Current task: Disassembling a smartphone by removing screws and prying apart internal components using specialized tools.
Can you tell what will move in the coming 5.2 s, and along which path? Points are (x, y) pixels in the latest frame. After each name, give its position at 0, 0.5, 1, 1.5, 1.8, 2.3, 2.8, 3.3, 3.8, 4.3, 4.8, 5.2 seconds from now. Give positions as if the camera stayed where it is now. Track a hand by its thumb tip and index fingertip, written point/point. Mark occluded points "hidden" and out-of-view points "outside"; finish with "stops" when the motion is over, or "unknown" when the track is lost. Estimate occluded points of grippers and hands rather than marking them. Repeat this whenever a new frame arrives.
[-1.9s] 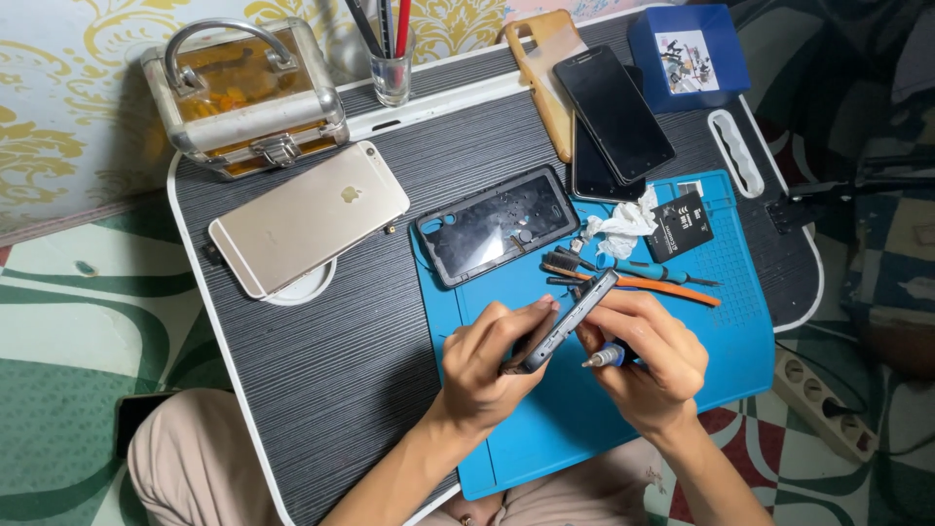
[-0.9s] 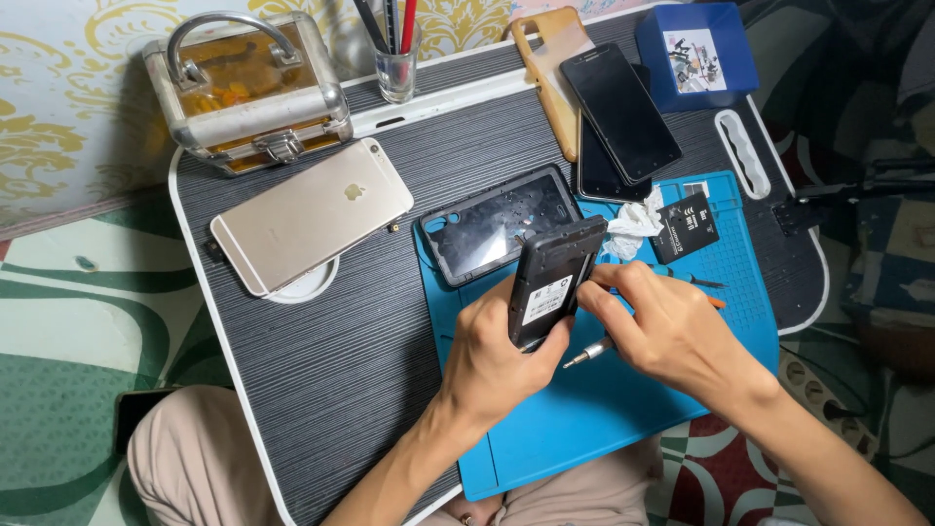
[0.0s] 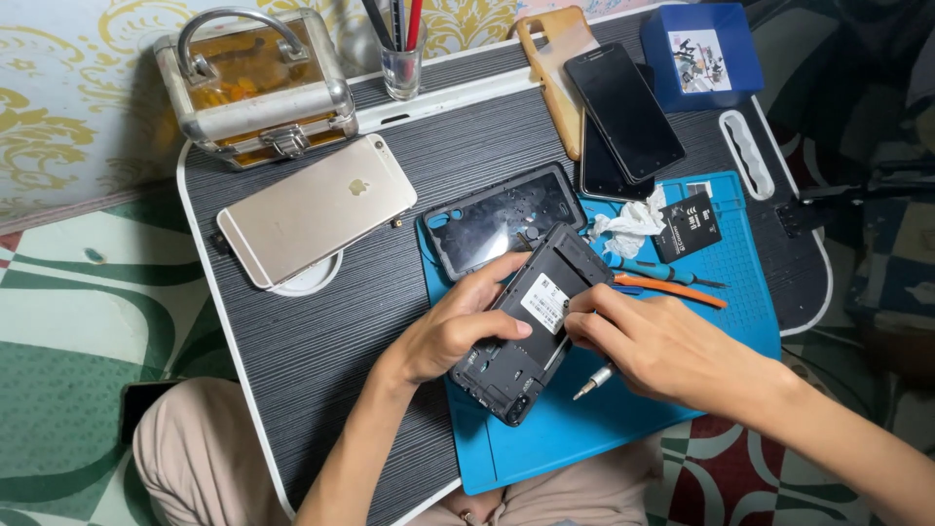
black smartphone without back cover: (532, 324) (520, 319) (509, 295) (521, 329) (520, 337) (462, 306) (431, 284) (468, 292) (529, 309) (515, 306) (567, 339) (579, 324)
blue-handled precision screwdriver: (611, 371) (603, 375) (575, 364) (559, 372) (553, 372) (599, 223) (559, 211) (586, 188) (606, 320) (593, 323) (629, 216) (621, 231)
left hand: (529, 329)/(547, 258) (466, 246)/(562, 252) (513, 310)/(530, 266) (512, 260)/(541, 332) (542, 313)/(530, 354) (405, 237)/(508, 284) (374, 212)/(491, 286) (402, 225)/(534, 270) (479, 277)/(578, 283) (474, 284)/(562, 305) (569, 355)/(614, 294) (559, 320)/(587, 293)
right hand: (587, 329)/(583, 339) (569, 359)/(567, 359) (528, 343)/(527, 343) (530, 316)/(505, 320) (518, 326)/(511, 323) (560, 220)/(562, 214) (535, 222)/(530, 204) (549, 197)/(548, 174) (576, 327)/(588, 305) (564, 330)/(578, 308) (596, 225)/(595, 183) (580, 274)/(592, 222)

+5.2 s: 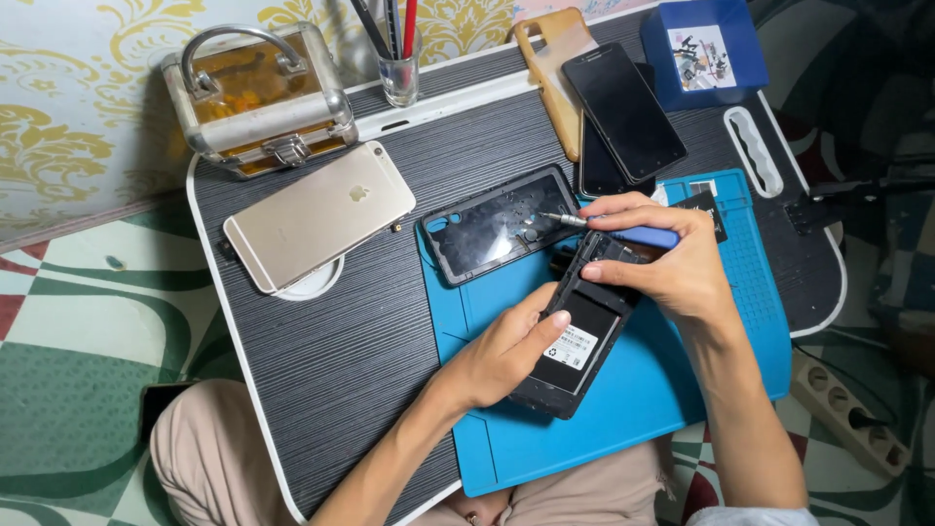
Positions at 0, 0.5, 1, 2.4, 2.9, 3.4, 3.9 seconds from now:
black smartphone without back cover: (580, 324) (572, 309) stops
blue-handled precision screwdriver: (621, 231) (700, 259) (625, 332) (628, 321) (618, 333) (606, 322) (608, 325)
left hand: (559, 321)/(589, 294) (552, 301)/(564, 302) (550, 301)/(565, 285) (551, 301)/(568, 284) (553, 301)/(569, 286) (548, 304)/(566, 287) (553, 311)/(567, 298)
right hand: (581, 275)/(592, 223) (713, 263)/(719, 233) (624, 337)/(631, 324) (611, 329)/(652, 325) (611, 352)/(604, 301) (596, 338)/(606, 315) (602, 344)/(659, 359)

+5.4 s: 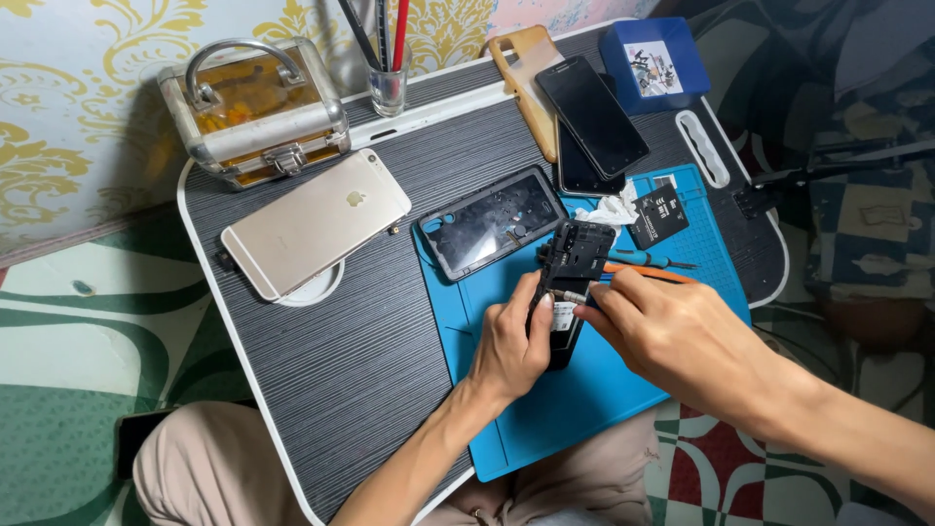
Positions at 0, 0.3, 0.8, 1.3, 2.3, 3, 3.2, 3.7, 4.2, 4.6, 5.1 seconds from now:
blue-handled precision screwdriver: (596, 302) (602, 310) (607, 307) (609, 306) (613, 306) (625, 308) (661, 288) (600, 290) (597, 290) (592, 286) (608, 291)
left hand: (546, 299)/(558, 281) (547, 300)/(558, 281) (548, 300)/(558, 281) (550, 299)/(561, 286) (549, 301)/(559, 285) (551, 300)/(561, 286) (551, 299)/(561, 283) (556, 293)/(571, 270) (548, 301)/(557, 275) (553, 297)/(570, 269) (568, 303)/(581, 259)
right hand: (581, 313)/(605, 310) (599, 308)/(576, 298) (618, 294)/(609, 310) (609, 311)/(578, 294) (607, 304)/(592, 302) (631, 308)/(608, 305) (658, 294)/(649, 268) (554, 296)/(557, 297) (554, 291)/(554, 295) (558, 295)/(562, 293) (569, 294)/(574, 293)

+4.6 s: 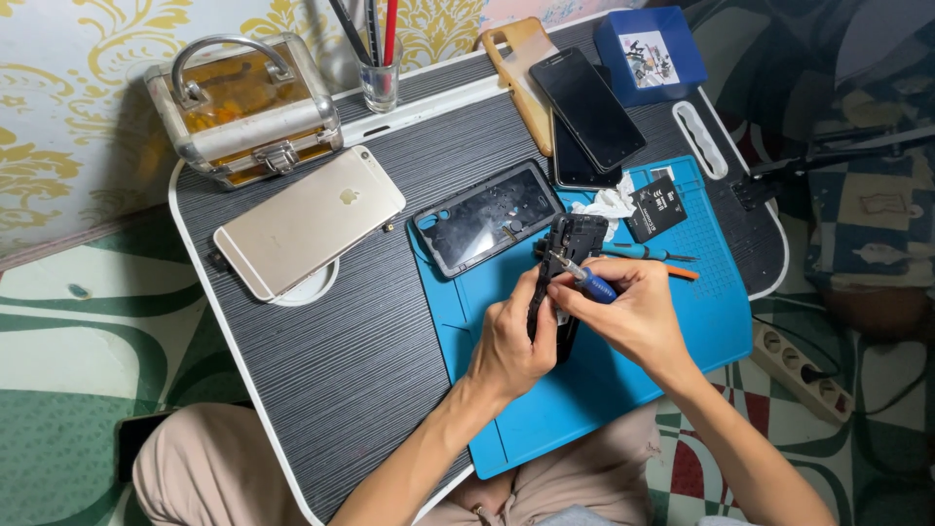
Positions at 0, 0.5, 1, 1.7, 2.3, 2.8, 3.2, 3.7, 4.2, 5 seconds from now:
black smartphone without back cover: (564, 288) (570, 283) (563, 264) (558, 264) (557, 285) (561, 283) (561, 285) (561, 286) (554, 292) (551, 293)
blue-handled precision screwdriver: (589, 282) (605, 287) (606, 305) (615, 295) (642, 294) (618, 294) (612, 297) (616, 299) (621, 156) (579, 120)
left hand: (550, 294)/(566, 265) (564, 300)/(577, 254) (545, 282)/(562, 245) (549, 294)/(528, 241) (545, 278)/(544, 244) (545, 278)/(550, 246) (544, 280)/(555, 257) (544, 284)/(552, 255) (542, 279)/(555, 290) (542, 280)/(547, 273)
right hand: (554, 291)/(559, 290) (566, 290)/(571, 289) (549, 306)/(560, 294) (561, 298)/(560, 289) (635, 300)/(656, 268) (612, 296)/(622, 287) (601, 298)/(616, 289) (607, 299)/(622, 290) (574, 189)/(621, 152) (520, 163)/(567, 110)

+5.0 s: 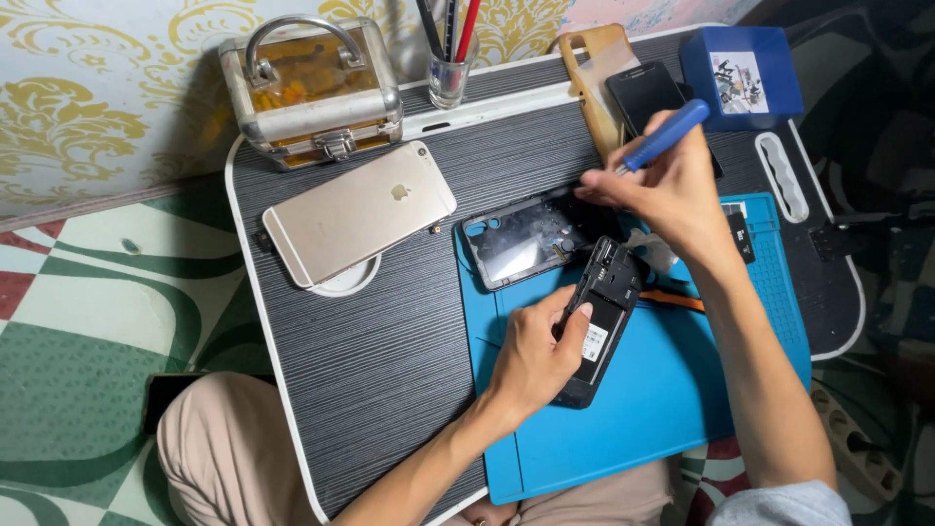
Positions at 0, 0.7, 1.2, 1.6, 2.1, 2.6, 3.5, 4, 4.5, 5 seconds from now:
blue-handled precision screwdriver: (657, 142) (689, 363) (714, 354) (692, 369) (674, 354) (643, 341) (596, 437) (648, 369) (636, 290) (645, 328)
left hand: (590, 307)/(593, 298) (572, 294)/(598, 332) (551, 293)/(608, 297) (555, 290)/(612, 290) (580, 309)/(630, 294) (558, 303)/(620, 295) (557, 287)/(609, 286) (570, 298)/(621, 290) (562, 292)/(615, 292) (565, 294)/(613, 293)
right hand: (584, 180)/(645, 130) (645, 355)/(645, 340) (670, 350)/(671, 317) (624, 360)/(650, 328) (633, 328)/(636, 321) (604, 324)/(604, 326) (566, 408)/(569, 381) (611, 356)/(612, 323) (617, 295)/(625, 243) (614, 297)/(613, 263)

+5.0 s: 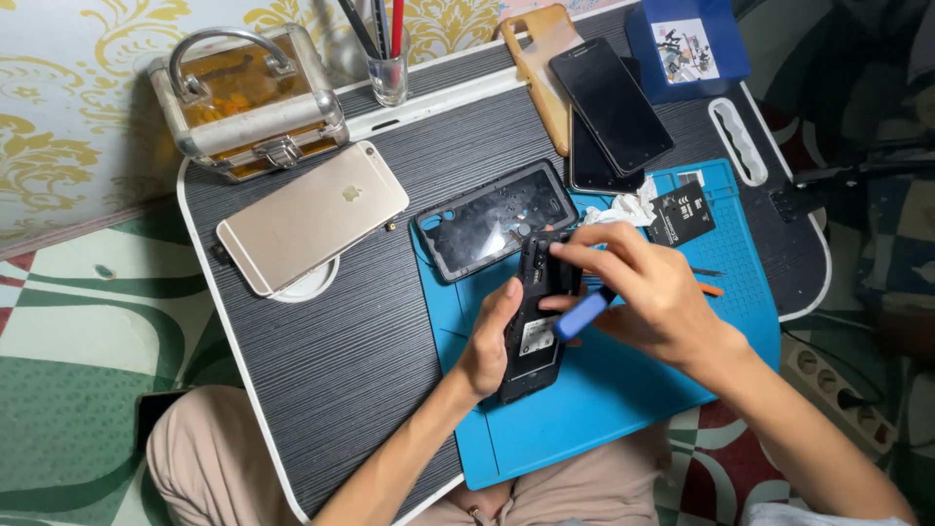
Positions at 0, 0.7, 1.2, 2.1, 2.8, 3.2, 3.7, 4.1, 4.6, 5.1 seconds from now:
blue-handled precision screwdriver: (589, 308) (590, 290) (572, 301) (578, 320) (574, 300) (562, 299) (551, 314) (551, 306) (603, 257) (586, 312)
left hand: (519, 282)/(568, 276) (523, 290)/(540, 225) (525, 293)/(554, 237) (529, 291)/(558, 242) (522, 280)/(549, 237) (509, 280)/(545, 248) (514, 275)/(542, 236) (518, 275)/(546, 233) (487, 252)/(560, 251) (490, 251)/(571, 250)
right hand: (560, 280)/(551, 247) (539, 301)/(550, 240) (525, 303)/(537, 244) (538, 302)/(545, 249) (540, 295)/(537, 242) (528, 307)/(535, 239) (539, 316)/(533, 237) (534, 308)/(533, 232) (584, 278)/(588, 209) (592, 321)/(576, 305)

